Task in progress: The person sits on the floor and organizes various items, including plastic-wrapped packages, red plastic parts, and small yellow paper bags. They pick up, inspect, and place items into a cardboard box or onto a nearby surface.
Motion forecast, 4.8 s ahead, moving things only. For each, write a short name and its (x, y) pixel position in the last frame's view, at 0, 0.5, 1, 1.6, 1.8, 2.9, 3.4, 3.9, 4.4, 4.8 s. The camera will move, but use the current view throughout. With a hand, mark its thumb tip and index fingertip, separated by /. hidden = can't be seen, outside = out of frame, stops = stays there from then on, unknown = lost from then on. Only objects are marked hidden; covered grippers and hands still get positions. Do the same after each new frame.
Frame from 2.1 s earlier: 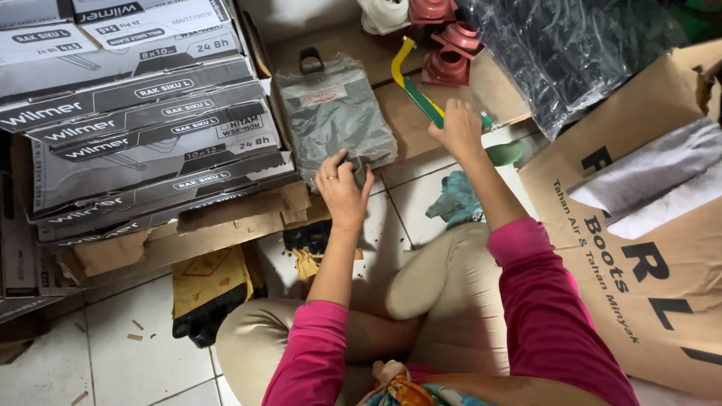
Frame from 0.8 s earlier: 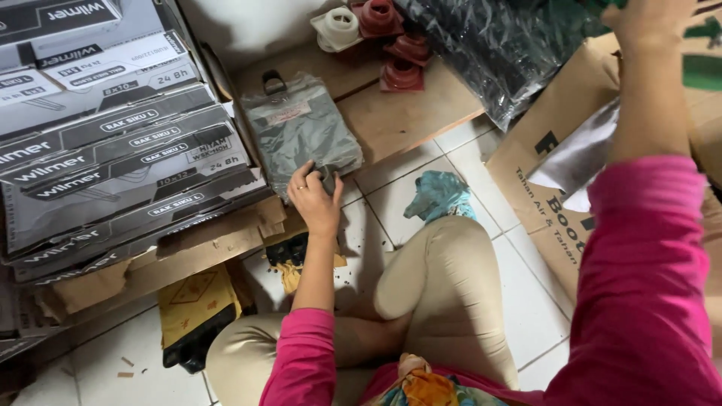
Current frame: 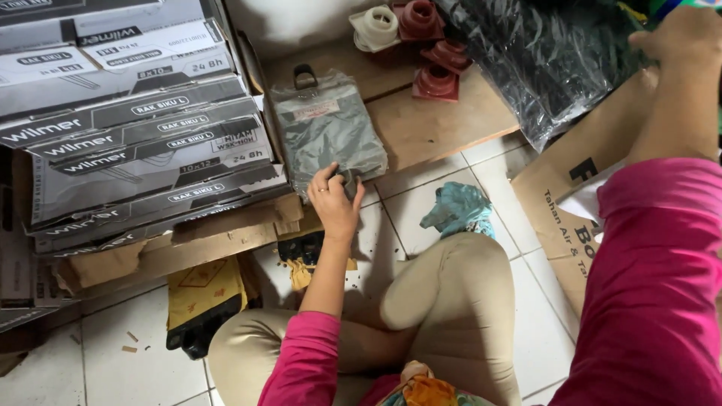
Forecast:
red square floor drain: (435, 83) (435, 83) (429, 89) (424, 172) (415, 184) (403, 207) (403, 207) (403, 207) (403, 207) (395, 216)
red square floor drain: (448, 55) (448, 55) (448, 55) (448, 55) (448, 55) (433, 81) (425, 169) (411, 205) (412, 200) (403, 207)
right hand: (632, 37)/(673, 43) (459, 77)/(464, 58) (454, 88)/(459, 82) (442, 196)/(449, 189) (440, 208)/(444, 205) (436, 100)/(439, 72) (446, 202)/(450, 173) (421, 223)/(412, 197) (407, 221)/(418, 187) (398, 216)/(410, 195)

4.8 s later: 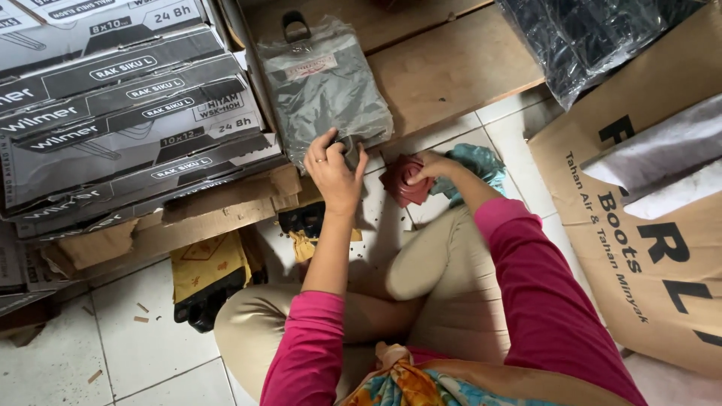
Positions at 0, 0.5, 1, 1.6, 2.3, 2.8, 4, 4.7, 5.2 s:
red square floor drain: (400, 187) (473, 167) (503, 177) (398, 204) (395, 200) (395, 200) hidden hidden hidden
red square floor drain: (410, 178) (480, 157) (514, 170) (401, 195) (393, 190) (388, 187) stops
white square floor drain: outside outside outside outside outside outside (415, 196) (429, 190) (429, 190)
red square floor drain: hidden hidden hidden hidden outside outside (397, 213) (416, 206) (415, 203)
red square floor drain: hidden hidden hidden hidden hidden hidden (457, 30) (457, 30) (451, 13)
left hand: (359, 144)/(343, 150) (360, 151)/(342, 153) (378, 183)/(369, 179) (390, 236)/(391, 205) (389, 224)/(388, 201) (389, 222)/(391, 200) (397, 224)/(384, 194) (402, 229)/(399, 204) (400, 224)/(399, 202)
right hand: (403, 184)/(416, 159) (474, 164)/(493, 143) (507, 167)/(516, 165) (403, 198)/(404, 170) outside outside (431, 185)/(423, 177) (447, 177)/(441, 172) (434, 43)/(458, 1)

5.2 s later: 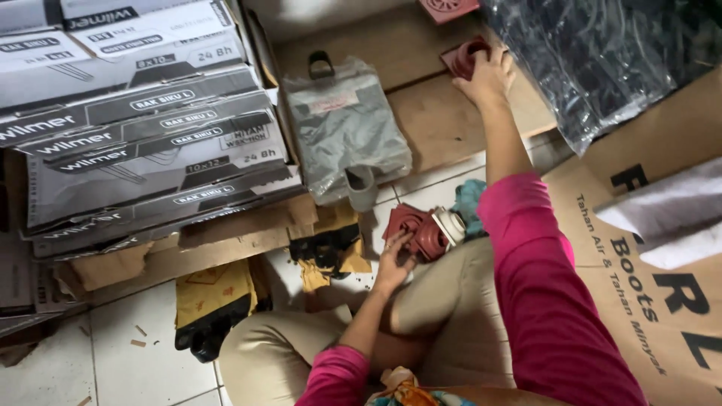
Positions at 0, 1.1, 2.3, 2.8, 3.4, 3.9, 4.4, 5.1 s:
red square floor drain: (468, 58) (415, 234) (415, 234) hidden hidden hidden hidden hidden
red square floor drain: (449, 6) (449, 6) (460, 125) (412, 238) (414, 230) stops
teal cleaning cloth: (470, 204) (470, 204) (470, 204) (470, 204) (492, 203) (410, 111) (467, 89) (497, 204)
left hand: (411, 256)/(412, 234) (403, 249)/(396, 225) (398, 246)/(386, 225) (412, 264)/(383, 228) (409, 263)/(384, 225) (409, 259)/(386, 226) stops
right hand: (452, 84)/(476, 48) (443, 72)/(439, 49) (482, 113)/(486, 110) (413, 229)/(409, 221) (505, 207)/(503, 186) (403, 116)/(391, 98) (488, 74)/(485, 67) (493, 147)/(503, 141)

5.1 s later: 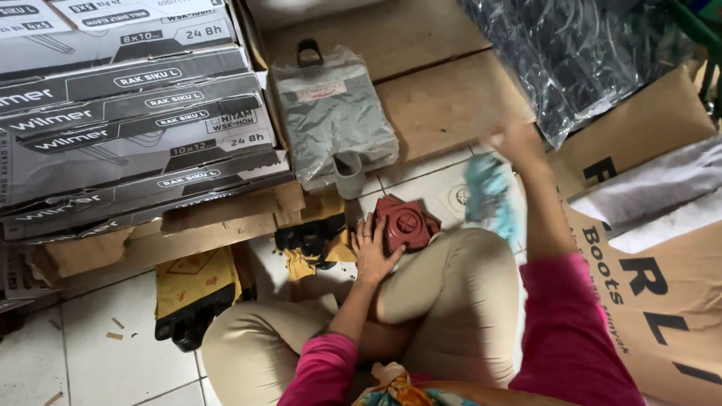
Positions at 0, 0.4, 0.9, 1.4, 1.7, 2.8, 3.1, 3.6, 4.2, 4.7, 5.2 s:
teal cleaning cloth: (490, 197) hidden hidden hidden (486, 191) (356, 28) (392, 1) (491, 72) (511, 231) stops
left hand: (405, 248)/(386, 217) (403, 243)/(384, 214) (406, 244)/(388, 217) (407, 243)/(388, 216) (409, 246)/(390, 216) (409, 248)/(390, 218) (406, 242)/(387, 214) (410, 248)/(390, 217) (402, 241)/(386, 212) (307, 224)/(298, 229) (290, 233)/(288, 236)
right hand: (486, 142)/(496, 136) (455, 60)/(458, 48) (455, 59)/(456, 54) (474, 55)/(482, 54) (487, 111)/(491, 116) (374, 50)/(364, 13) (408, 29)/(409, 29) (502, 104)/(501, 100) (524, 213)/(521, 201) (352, 220)/(354, 216) (343, 219)/(354, 210)

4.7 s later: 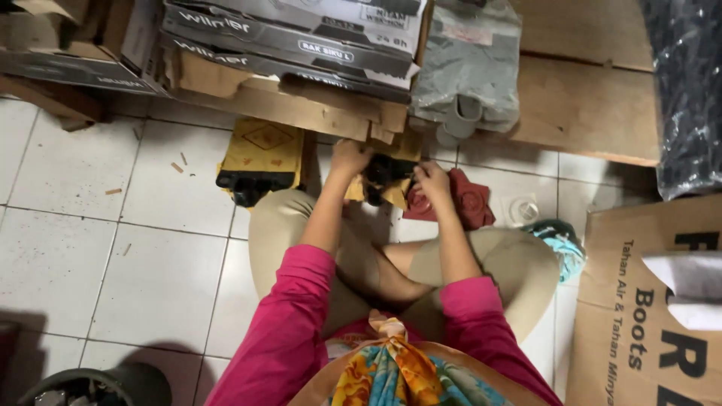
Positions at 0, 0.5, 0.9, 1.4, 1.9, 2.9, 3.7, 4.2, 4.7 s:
black hoe head in yellow paper: (389, 156) (380, 158) (394, 154) (432, 198) (569, 221) (555, 77) (575, 76) stops
left hand: (373, 151)/(362, 152) (355, 151)/(350, 154) (362, 160)/(355, 157) (390, 214)/(381, 204) (481, 248)/(476, 228) (430, 180)/(428, 168) (364, 154)/(363, 148) (368, 169)/(365, 159) (379, 169)/(365, 175)
right hand: (414, 167)/(416, 166) (406, 162)/(417, 162) (417, 169)/(421, 162) (447, 234)/(450, 228) (561, 291)/(563, 286) (584, 114)/(585, 109) (516, 170)/(510, 170) (386, 191)/(391, 176) (391, 196)/(395, 179)

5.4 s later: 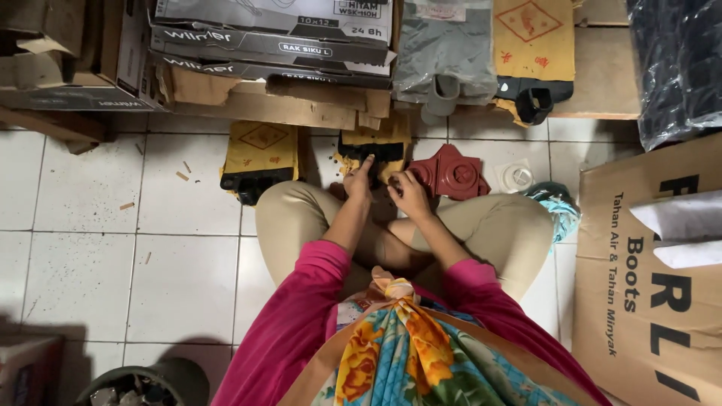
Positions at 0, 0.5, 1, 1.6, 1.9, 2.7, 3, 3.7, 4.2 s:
black hoe head in yellow paper: (375, 141) (372, 141) (383, 149) (414, 219) (425, 230) (580, 63) (562, 30) (524, 57) (525, 58)
left hand: (372, 159)/(360, 171) (363, 159)/(353, 171) (371, 165)/(356, 174) (365, 225)/(354, 219) (364, 226)/(356, 215) (466, 127)/(470, 99) (463, 120)/(473, 85) (462, 112)/(470, 85) (463, 112)/(469, 87)
right hand: (387, 188)/(391, 174) (398, 179)/(402, 167) (430, 163)/(433, 154) (415, 185)/(416, 162) (415, 197)/(415, 178) (652, 31)/(657, 43) outside/(631, 18) (572, 27)/(580, 32) (571, 27)/(584, 30)

